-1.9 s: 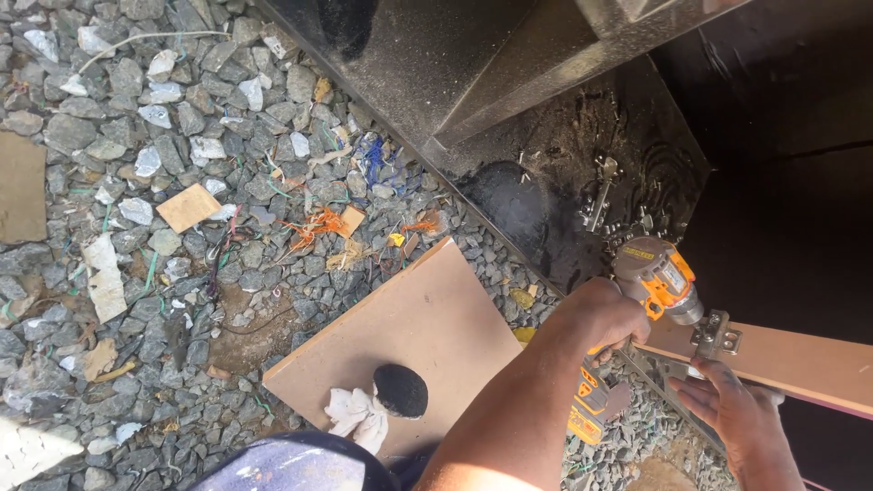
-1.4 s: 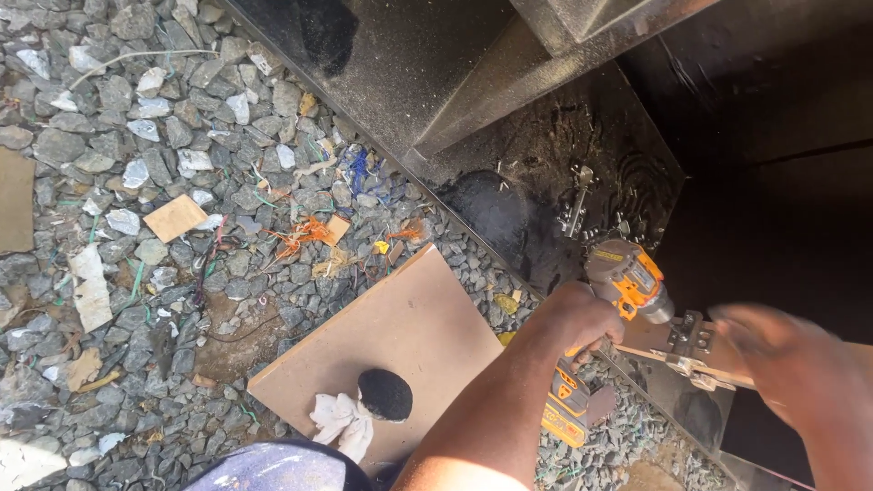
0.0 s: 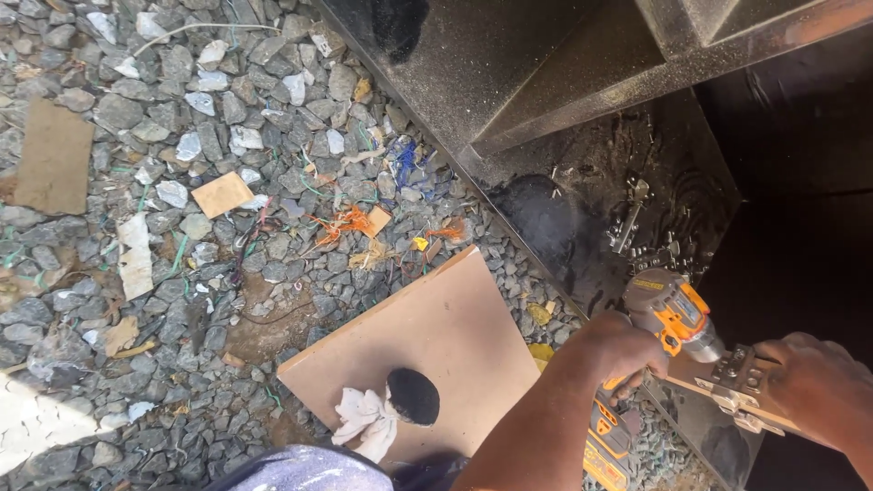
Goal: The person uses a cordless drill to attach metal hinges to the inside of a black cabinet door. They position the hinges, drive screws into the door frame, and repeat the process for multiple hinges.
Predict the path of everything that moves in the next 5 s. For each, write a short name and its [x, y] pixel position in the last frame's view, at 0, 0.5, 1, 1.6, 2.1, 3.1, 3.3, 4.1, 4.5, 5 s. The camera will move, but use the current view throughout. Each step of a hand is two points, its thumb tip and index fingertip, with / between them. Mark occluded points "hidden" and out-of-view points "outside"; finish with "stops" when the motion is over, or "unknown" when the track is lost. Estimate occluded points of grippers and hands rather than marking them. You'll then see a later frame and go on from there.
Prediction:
orange cordless drill: [641, 368] [636, 368] [636, 372] [636, 371] [639, 376] [626, 372] [624, 357] [602, 226] [624, 195] [626, 198]
metal cabinet hinge: [733, 381] [733, 381] [733, 381] [733, 381] [733, 381] [728, 379] [735, 354] [652, 351] [662, 358] [616, 348]
left hand: [659, 375]/[637, 390] [657, 373]/[637, 385] [655, 377]/[640, 387] [655, 378]/[639, 387] [659, 381]/[647, 390] [653, 375]/[643, 377] [650, 351]/[639, 356] [616, 185]/[603, 192] [636, 193]/[613, 134] [650, 326]/[630, 319]
right hand: [785, 398]/[775, 389] [791, 376]/[784, 377] [793, 379]/[778, 376] [794, 375]/[756, 366] [768, 362]/[731, 343] [716, 409]/[746, 338] [711, 372]/[750, 319] [634, 350]/[688, 336] [647, 357]/[703, 340] [659, 335]/[651, 321]

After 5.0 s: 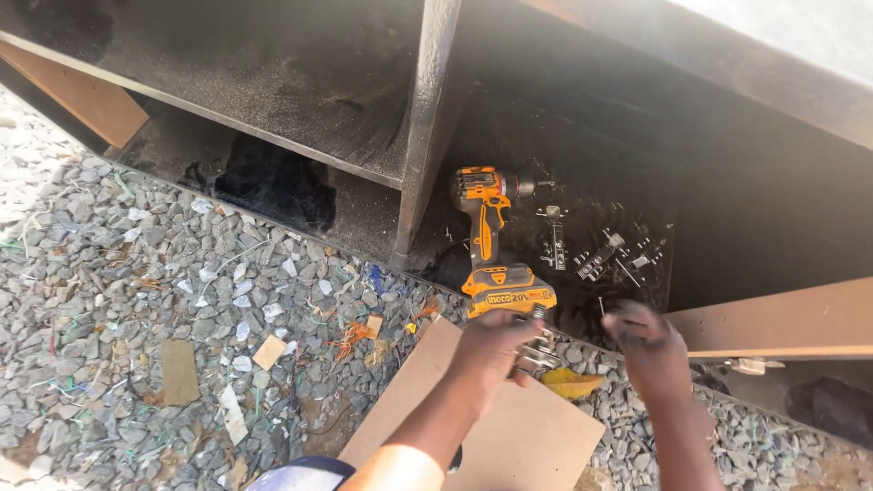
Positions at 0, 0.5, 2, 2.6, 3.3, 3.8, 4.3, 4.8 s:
metal cabinet hinge: [535, 349] [529, 333] [566, 374] [567, 355] [567, 353] [568, 354] [576, 354] [578, 355]
thin metal screwdriver bit: [602, 307] hidden hidden [611, 406] [610, 405] [611, 404] [625, 409] [631, 408]
left hand: [547, 322]/[539, 322] [533, 352]/[535, 327] [551, 331]/[546, 365] [539, 323]/[556, 354] [537, 325]/[562, 356] [536, 326]/[561, 359] [545, 328]/[566, 364] [547, 330]/[570, 366]
right hand: [600, 322]/[604, 312] [621, 322]/[616, 314] [671, 355]/[631, 355] [590, 401]/[587, 381] [587, 401]/[579, 390] [589, 402]/[583, 393] [597, 400]/[585, 393] [600, 398]/[590, 395]

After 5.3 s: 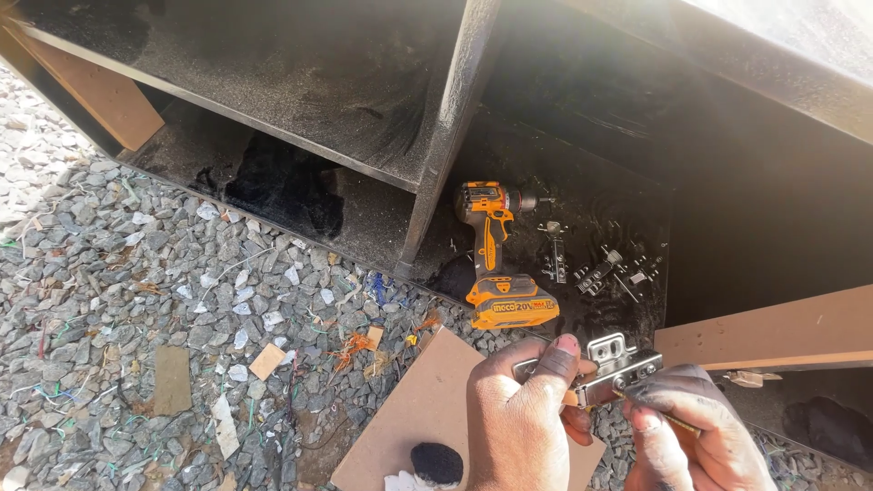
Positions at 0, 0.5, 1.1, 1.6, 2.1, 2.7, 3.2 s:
orange cordless drill: [495, 252] [495, 252] [495, 252] [495, 252] [495, 252] [498, 252] [512, 286]
metal cabinet hinge: [606, 370] [601, 365] [603, 365] [586, 366] [600, 302] [604, 281] [604, 281]
left hand: [569, 336]/[595, 373] [565, 336]/[593, 372] [564, 334]/[590, 372] [557, 330]/[567, 363] [524, 282]/[510, 286] [527, 273]/[504, 284] [521, 296]/[521, 320]
right hand: [643, 409]/[642, 393] [629, 408]/[626, 397] [629, 404]/[627, 401] [650, 383]/[647, 357] [598, 343]/[599, 336] [632, 324]/[634, 312] [615, 336]/[621, 316]

